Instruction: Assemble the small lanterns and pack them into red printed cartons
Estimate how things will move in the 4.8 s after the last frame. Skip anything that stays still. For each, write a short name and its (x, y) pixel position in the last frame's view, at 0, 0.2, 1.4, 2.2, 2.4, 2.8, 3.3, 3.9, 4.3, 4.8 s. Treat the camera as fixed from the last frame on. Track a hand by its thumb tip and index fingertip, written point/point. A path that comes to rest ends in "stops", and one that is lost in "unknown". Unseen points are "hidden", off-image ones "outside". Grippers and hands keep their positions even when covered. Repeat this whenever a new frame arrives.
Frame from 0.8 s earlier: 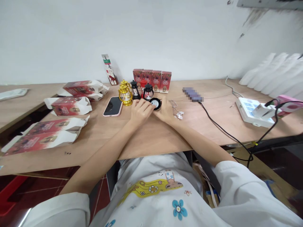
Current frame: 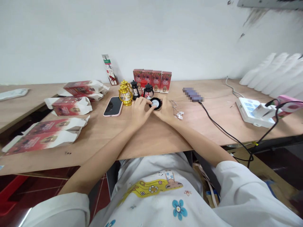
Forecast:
small bronze lantern: (156, 103) (155, 103) (154, 106) (154, 106) (154, 106) (151, 105) (147, 103) stops
left hand: (155, 106)/(151, 105) (156, 107)/(149, 103) (152, 106)/(150, 106) (152, 107)/(149, 106) (151, 106)/(149, 106) (149, 105)/(147, 106) (144, 102)/(142, 105) (140, 102)/(142, 104) (137, 101)/(140, 104) (138, 101)/(140, 102)
right hand: (152, 107)/(156, 100) (152, 107)/(157, 100) (151, 109)/(152, 102) (151, 109)/(153, 103) (151, 108)/(152, 101) (151, 110)/(149, 99) (165, 102)/(164, 100) (168, 102)/(166, 103) (170, 103)/(169, 103) (166, 103)/(165, 102)

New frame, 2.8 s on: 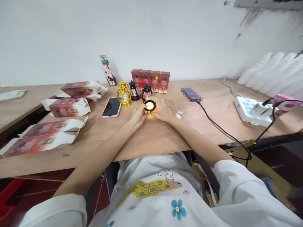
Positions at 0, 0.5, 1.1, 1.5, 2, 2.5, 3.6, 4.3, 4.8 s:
small bronze lantern: (150, 105) (146, 104) (147, 104) (146, 104) (146, 102) (141, 100) (147, 102) stops
left hand: (148, 105)/(145, 106) (142, 102)/(141, 105) (139, 103)/(140, 105) (136, 102)/(139, 104) (136, 101)/(138, 102) (135, 97)/(134, 101) (147, 102)/(144, 101) stops
right hand: (149, 111)/(148, 100) (164, 102)/(162, 100) (166, 103)/(165, 103) (169, 103)/(168, 103) (165, 103)/(163, 102) (157, 110)/(156, 110) (156, 110)/(157, 108) (160, 108)/(160, 105) (160, 107)/(159, 108)

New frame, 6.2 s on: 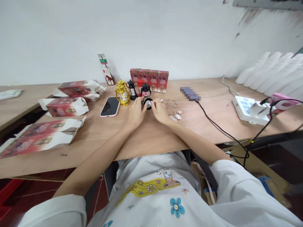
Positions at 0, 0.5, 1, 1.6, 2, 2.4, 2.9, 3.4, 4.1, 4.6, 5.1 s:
small bronze lantern: (146, 102) (145, 100) (144, 99) (144, 99) (144, 100) (143, 98) (143, 96) (139, 96) (138, 99) (131, 98) (139, 103)
thin wire lantern handle: hidden hidden hidden hidden hidden hidden hidden (168, 108) (161, 117) (148, 110) (149, 107)
left hand: (147, 103)/(146, 99) (148, 104)/(147, 98) (148, 105)/(148, 102) (149, 104)/(148, 101) (147, 104)/(145, 98) (147, 103)/(146, 99) (148, 103)/(146, 99) (133, 90)/(127, 91) (131, 100)/(129, 99) (125, 102)/(124, 100) (129, 101)/(126, 101)
right hand: (151, 102)/(151, 105) (152, 102)/(152, 107) (151, 101)/(153, 108) (152, 96)/(154, 108) (150, 99)/(151, 104) (149, 101)/(150, 103) (148, 98)/(155, 104) (171, 108)/(173, 108) (162, 110)/(160, 108) (148, 114)/(149, 116) (148, 116)/(147, 104)

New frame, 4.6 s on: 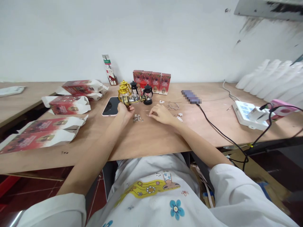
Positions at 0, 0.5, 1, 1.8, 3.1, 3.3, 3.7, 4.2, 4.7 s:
small bronze lantern: (134, 99) (141, 104) (142, 108) (141, 105) (140, 107) (139, 107) (140, 105) (149, 102) (148, 100)
thin wire lantern handle: (150, 112) (151, 108) (151, 109) (153, 106) (153, 107) (153, 107) (153, 105) hidden hidden
left hand: (127, 102)/(126, 100) (131, 101)/(128, 101) (142, 100)/(136, 100) (135, 99)/(134, 100) (135, 102)/(133, 102) (135, 102)/(133, 102) (134, 99)/(134, 99) (151, 108)/(147, 100) (147, 108)/(145, 101)
right hand: (149, 115)/(150, 117) (149, 117)/(148, 105) (147, 117)/(148, 106) (147, 111)/(151, 98) (147, 115)/(149, 100) (147, 115)/(149, 99) (148, 113)/(148, 101) (160, 106)/(157, 98) (150, 111)/(142, 105)

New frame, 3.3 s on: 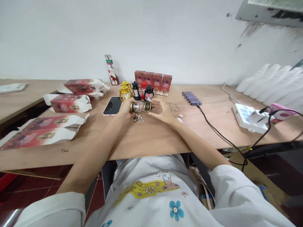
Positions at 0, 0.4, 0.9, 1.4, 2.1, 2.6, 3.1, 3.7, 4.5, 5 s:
small bronze lantern: (141, 107) (141, 105) (151, 103) (149, 100) stops
red printed carton: (36, 139) (36, 139) (36, 139) (36, 139) (36, 139) (36, 139) (37, 147) (123, 100) (136, 112) (129, 109)
left hand: (137, 102)/(134, 102) (136, 99)/(135, 99) (151, 109)/(148, 100) (148, 108)/(146, 102) (147, 111)/(146, 102) (111, 119)/(112, 105) (52, 148)/(52, 135) (130, 106)/(120, 94) (140, 121)/(142, 102) (138, 117)/(136, 100)
right hand: (148, 115)/(150, 100) (149, 114)/(149, 102) (161, 107)/(157, 99) (151, 112)/(143, 105) (149, 112)/(144, 110) (147, 114)/(144, 111) (146, 116)/(144, 113) (142, 120)/(142, 105) (144, 120)/(140, 108) (150, 117)/(142, 112)

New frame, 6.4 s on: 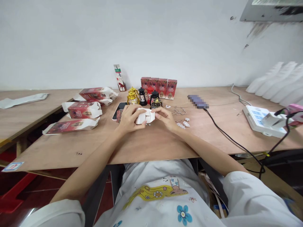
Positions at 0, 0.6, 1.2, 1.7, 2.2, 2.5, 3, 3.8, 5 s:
small bronze lantern: (156, 104) (156, 104) (156, 104) (156, 104) (156, 104) (157, 108) (173, 91) (146, 94) hidden
red printed carton: (137, 115) (137, 118) (139, 119) (143, 105) (142, 108) (142, 109) (146, 109) stops
left hand: (146, 121)/(146, 112) (148, 126)/(148, 118) (149, 129)/(149, 119) (143, 114)/(135, 96) unknown
right hand: (155, 115)/(151, 114) (151, 121)/(155, 119) (150, 124)/(149, 111) (148, 124)/(147, 114) (156, 111)/(162, 98) (154, 113)/(158, 103) (166, 95)/(169, 89) (143, 103)/(147, 90) (142, 99)/(143, 94)

